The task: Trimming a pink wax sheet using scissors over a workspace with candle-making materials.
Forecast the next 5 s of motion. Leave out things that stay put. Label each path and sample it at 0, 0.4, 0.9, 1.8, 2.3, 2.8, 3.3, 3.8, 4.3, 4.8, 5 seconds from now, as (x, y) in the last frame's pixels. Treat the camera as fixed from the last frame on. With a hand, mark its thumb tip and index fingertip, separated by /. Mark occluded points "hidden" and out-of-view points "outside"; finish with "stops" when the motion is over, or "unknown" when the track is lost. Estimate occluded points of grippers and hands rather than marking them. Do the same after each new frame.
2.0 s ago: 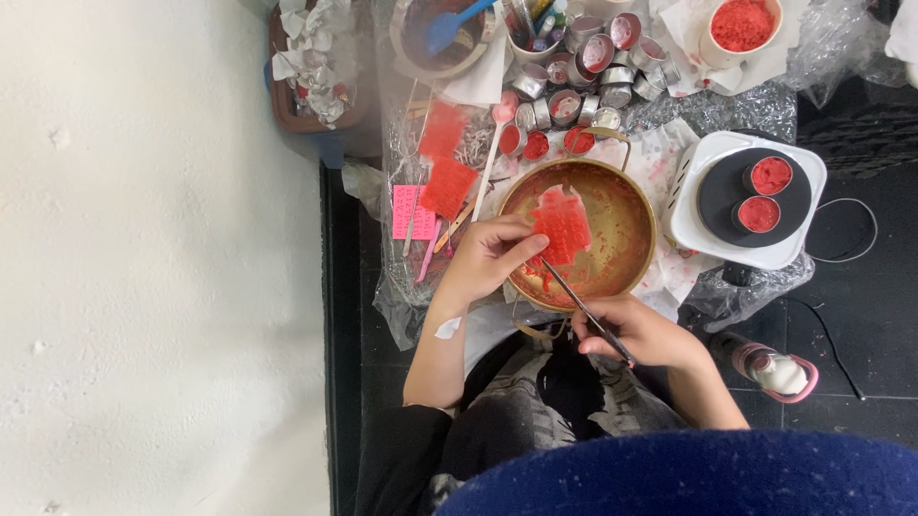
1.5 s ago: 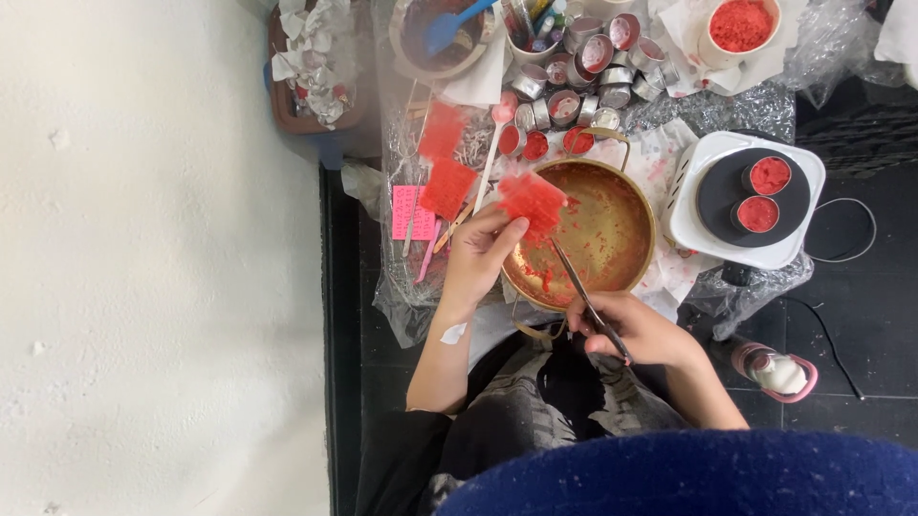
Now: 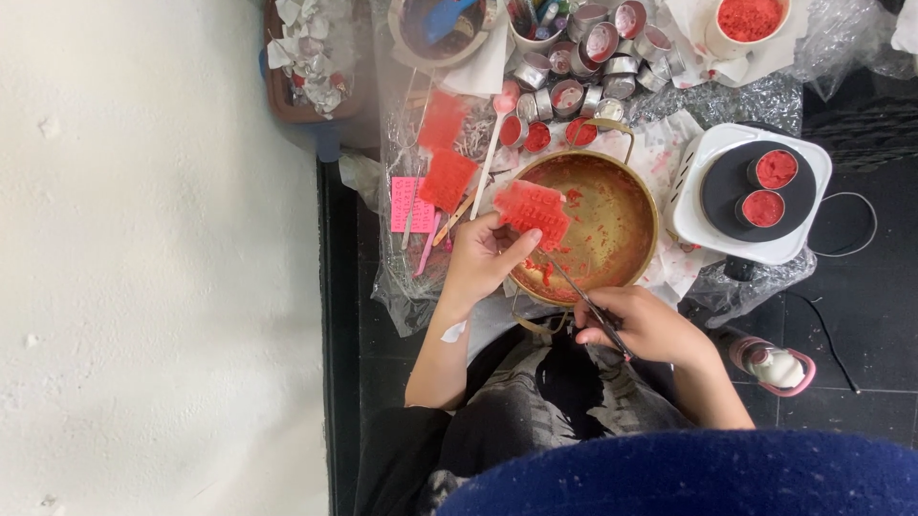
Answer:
black-handled scissors: (592, 308) (589, 303) (584, 297) (581, 295) (601, 289) (644, 217) stops
pink-red embossed wax sheet: (532, 214) (520, 212) (520, 226) (521, 230) (509, 224) (563, 223) stops
left hand: (535, 238)/(535, 222) (533, 231)/(532, 199) (538, 236)/(533, 209) (545, 234)/(544, 218) (538, 228)/(532, 215) (559, 268)/(546, 229) (546, 259)/(532, 227) (544, 258)/(525, 224) (487, 229)/(478, 214) (462, 236)/(460, 229) (476, 240)/(473, 224)
right hand: (579, 346)/(585, 324) (574, 339)/(582, 322) (571, 334)/(572, 315) (562, 330)/(570, 310) (577, 340)/(578, 304) (591, 235)/(615, 232) (599, 228)/(621, 227) stops

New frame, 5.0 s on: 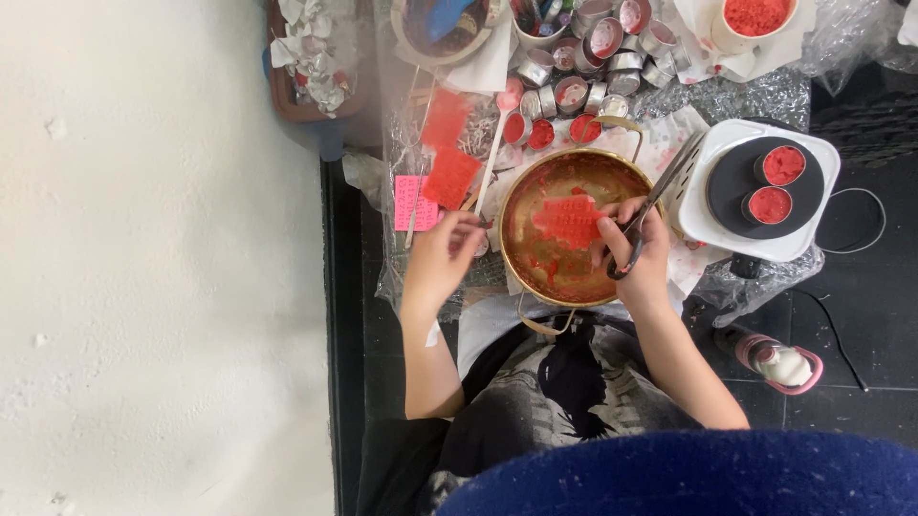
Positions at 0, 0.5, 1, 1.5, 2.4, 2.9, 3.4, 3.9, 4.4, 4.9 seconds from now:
black-handled scissors: (645, 209) (625, 221) (576, 283) (576, 285) (580, 291) (585, 292) (584, 292) (586, 286) (596, 285) (588, 305)
pink-red embossed wax sheet: (568, 219) (534, 218) (520, 216) (518, 216) (515, 216) (514, 215) (524, 222) (533, 230) (514, 213) (518, 210)
left hand: (480, 235)/(476, 219) (548, 230)/(544, 202) (523, 219)/(518, 192) (523, 219)/(517, 192) (523, 222)/(520, 195) (524, 224)/(521, 199) (532, 229)/(531, 203) (545, 237)/(542, 209) (528, 226)/(532, 205) (526, 227)/(533, 221)
right hand: (606, 221)/(625, 221) (621, 235)/(607, 225) (560, 311)/(573, 304) (559, 315)/(578, 307) (567, 326)/(589, 312) (585, 330)/(595, 319) (574, 325)/(585, 317) (576, 322)/(589, 312) (599, 323)/(598, 312) (576, 338)/(598, 329)

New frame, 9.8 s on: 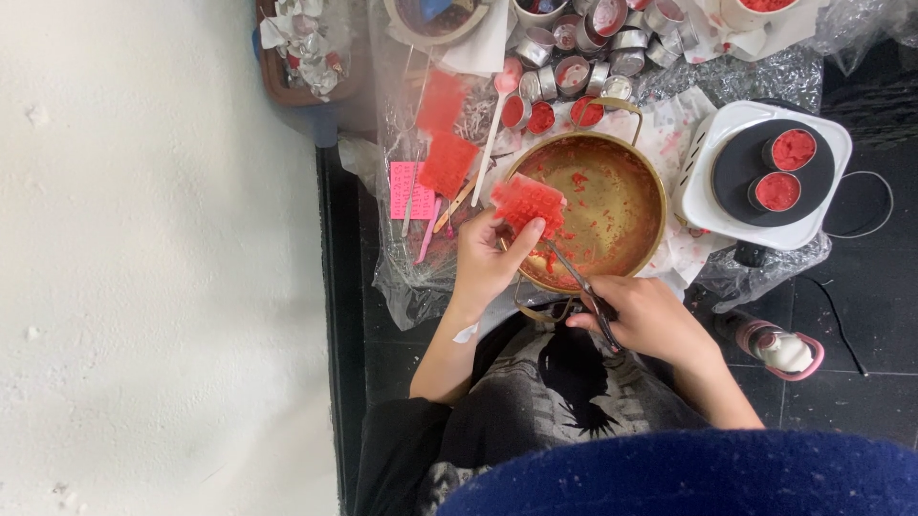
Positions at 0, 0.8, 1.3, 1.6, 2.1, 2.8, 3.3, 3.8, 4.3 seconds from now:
black-handled scissors: (588, 294) (581, 294) (582, 292) (581, 292) (588, 295) (550, 228) (565, 207) (632, 200) (642, 214)
pink-red embossed wax sheet: (528, 205) (516, 219) (524, 221) (523, 223) (510, 215) (493, 197) (484, 201) (564, 197) (564, 197)
left hand: (539, 226)/(539, 212) (532, 228)/(529, 205) (542, 230)/(541, 206) (540, 231)/(539, 207) (526, 226)/(521, 197) (514, 204)/(511, 182) (497, 207)/(493, 194) (571, 236)/(570, 215) (557, 236)/(565, 224)
right hand: (572, 326)/(602, 308) (560, 330)/(587, 310) (560, 325)/(585, 308) (558, 322)/(584, 307) (561, 323)/(575, 302) (562, 242)/(571, 232) (565, 229)/(570, 218) (585, 224)/(613, 218) (575, 244)/(610, 242)

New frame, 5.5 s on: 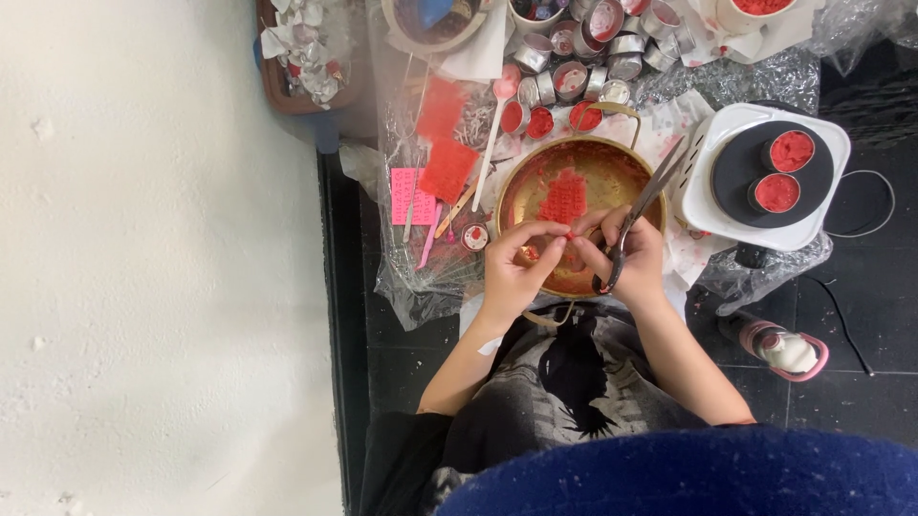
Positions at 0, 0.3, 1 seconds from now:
left hand: (562, 242)/(564, 229) (564, 245)/(562, 229) (485, 226)/(486, 215)
right hand: (580, 239)/(610, 239) (578, 241)/(608, 240) (609, 243)/(595, 213)

